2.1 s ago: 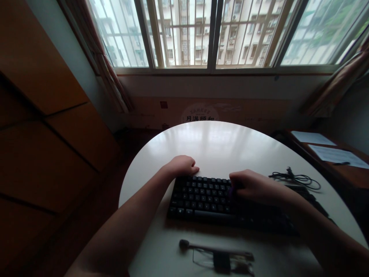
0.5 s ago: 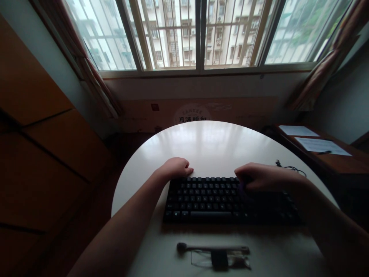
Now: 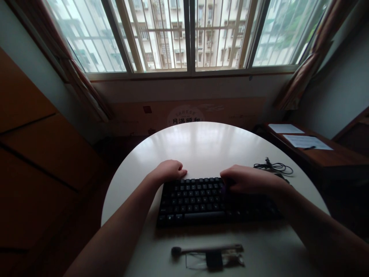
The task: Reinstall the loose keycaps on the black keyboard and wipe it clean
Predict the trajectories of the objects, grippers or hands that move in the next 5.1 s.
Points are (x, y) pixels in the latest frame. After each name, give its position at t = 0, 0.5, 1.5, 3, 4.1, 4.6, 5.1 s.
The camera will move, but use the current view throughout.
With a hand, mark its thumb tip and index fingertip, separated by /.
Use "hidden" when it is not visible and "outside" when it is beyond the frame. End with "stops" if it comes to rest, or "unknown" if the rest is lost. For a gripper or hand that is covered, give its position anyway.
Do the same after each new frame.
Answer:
purple cleaning cloth: (226, 185) (253, 184) (237, 182) (242, 186) hidden (256, 186) (252, 185)
right hand: (232, 189)/(229, 189) (259, 181)/(255, 180) (244, 184)/(242, 183) (248, 188)/(245, 186) unknown

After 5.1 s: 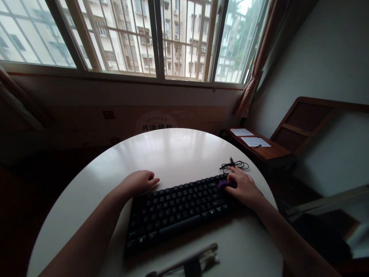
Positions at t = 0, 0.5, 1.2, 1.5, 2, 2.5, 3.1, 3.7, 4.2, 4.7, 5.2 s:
purple cleaning cloth: (223, 185) (230, 182) (226, 183) (228, 182) (230, 181) (261, 190) (246, 183) (243, 180) (239, 178) stops
right hand: (226, 186)/(229, 186) (233, 182)/(237, 182) (230, 185)/(232, 185) (233, 183)/(235, 183) (236, 183)/(236, 182) (271, 167)/(276, 169) (249, 183)/(250, 180) (241, 185)/(242, 184) (240, 184)/(237, 181) (241, 184)/(236, 181) (245, 181)/(240, 178)

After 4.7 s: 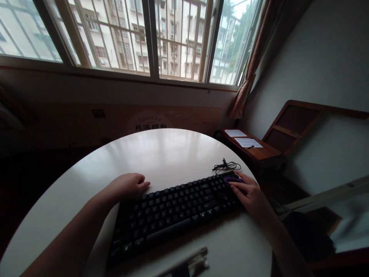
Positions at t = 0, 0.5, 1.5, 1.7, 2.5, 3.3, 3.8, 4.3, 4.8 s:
purple cleaning cloth: (232, 180) (232, 179) (242, 178) (234, 179) (255, 186) (238, 178) (242, 182) (243, 184) (253, 198)
left hand: (150, 184)/(140, 191) (150, 185)/(139, 192) (150, 184)/(139, 192) (150, 184)/(139, 192) (150, 184)/(138, 192) (163, 181)/(157, 186) (176, 192)/(178, 187) stops
right hand: (233, 186)/(228, 183) (236, 183)/(232, 180) (248, 178)/(245, 176) (240, 181)/(237, 180) (263, 175)/(257, 175) (242, 181)/(238, 181) (245, 183)/(242, 186) (246, 186)/(245, 190) (255, 203)/(254, 206)

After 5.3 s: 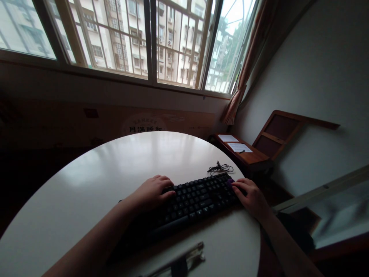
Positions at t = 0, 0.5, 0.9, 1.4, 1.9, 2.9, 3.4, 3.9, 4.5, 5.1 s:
purple cleaning cloth: (230, 183) (231, 183) (232, 184) (230, 184) (229, 186) (209, 194) (208, 193) (198, 198) (197, 201) (187, 202)
left hand: (174, 193)/(175, 190) (174, 193)/(175, 190) (175, 193)/(175, 191) (175, 193)/(175, 191) (175, 193)/(174, 191) (160, 193)/(147, 195) (162, 195)/(149, 199) (160, 196)/(147, 200) stops
right hand: (234, 186)/(232, 185) (236, 188)/(232, 184) (235, 187)/(231, 186) (232, 189)/(228, 187) (230, 192)/(225, 190) (210, 198)/(206, 201) (210, 200)/(206, 201) (200, 203)/(197, 206) (198, 208)/(191, 207) (191, 204)/(189, 212)

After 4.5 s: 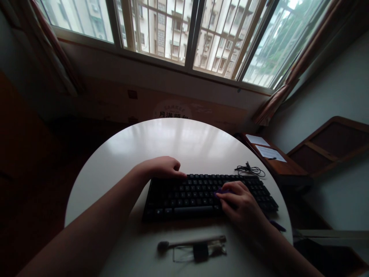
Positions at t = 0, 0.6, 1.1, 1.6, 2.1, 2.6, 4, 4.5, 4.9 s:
purple cleaning cloth: (222, 192) (212, 191) (212, 192) (206, 192) (205, 192) (203, 194) (196, 190) (186, 196) (186, 196)
left hand: (187, 177)/(174, 178) (187, 179)/(174, 179) (186, 178)/(173, 177) (186, 177)/(173, 177) (186, 177)/(173, 177) (186, 178)/(173, 177) (161, 179)/(159, 176) (162, 179)/(159, 176) (164, 181)/(158, 176)
right hand: (222, 199)/(215, 196) (216, 194)/(214, 200) (215, 196)/(213, 201) (211, 196)/(208, 200) (211, 194)/(206, 197) (208, 199)/(202, 201) (203, 192)/(193, 190) (193, 197)/(188, 202) (193, 195)/(195, 205)

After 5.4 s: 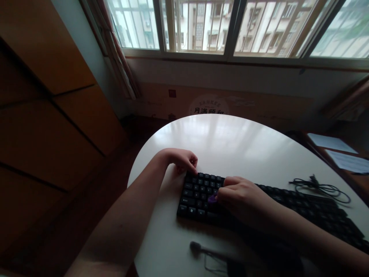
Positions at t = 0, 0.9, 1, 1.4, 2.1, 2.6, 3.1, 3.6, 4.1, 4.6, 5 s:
purple cleaning cloth: (213, 199) (204, 199) (205, 198) (201, 196) (191, 193) (184, 197) (187, 197) (185, 195) (193, 198) (276, 170) (214, 193)
right hand: (217, 200)/(225, 208) (208, 198)/(215, 207) (208, 200)/(215, 208) (207, 192)/(215, 202) (199, 192)/(204, 203) (192, 194)/(196, 202) (192, 196)/(196, 204) (186, 203)/(188, 209) (198, 204)/(202, 212) (297, 167)/(305, 145) (209, 210)/(199, 199)

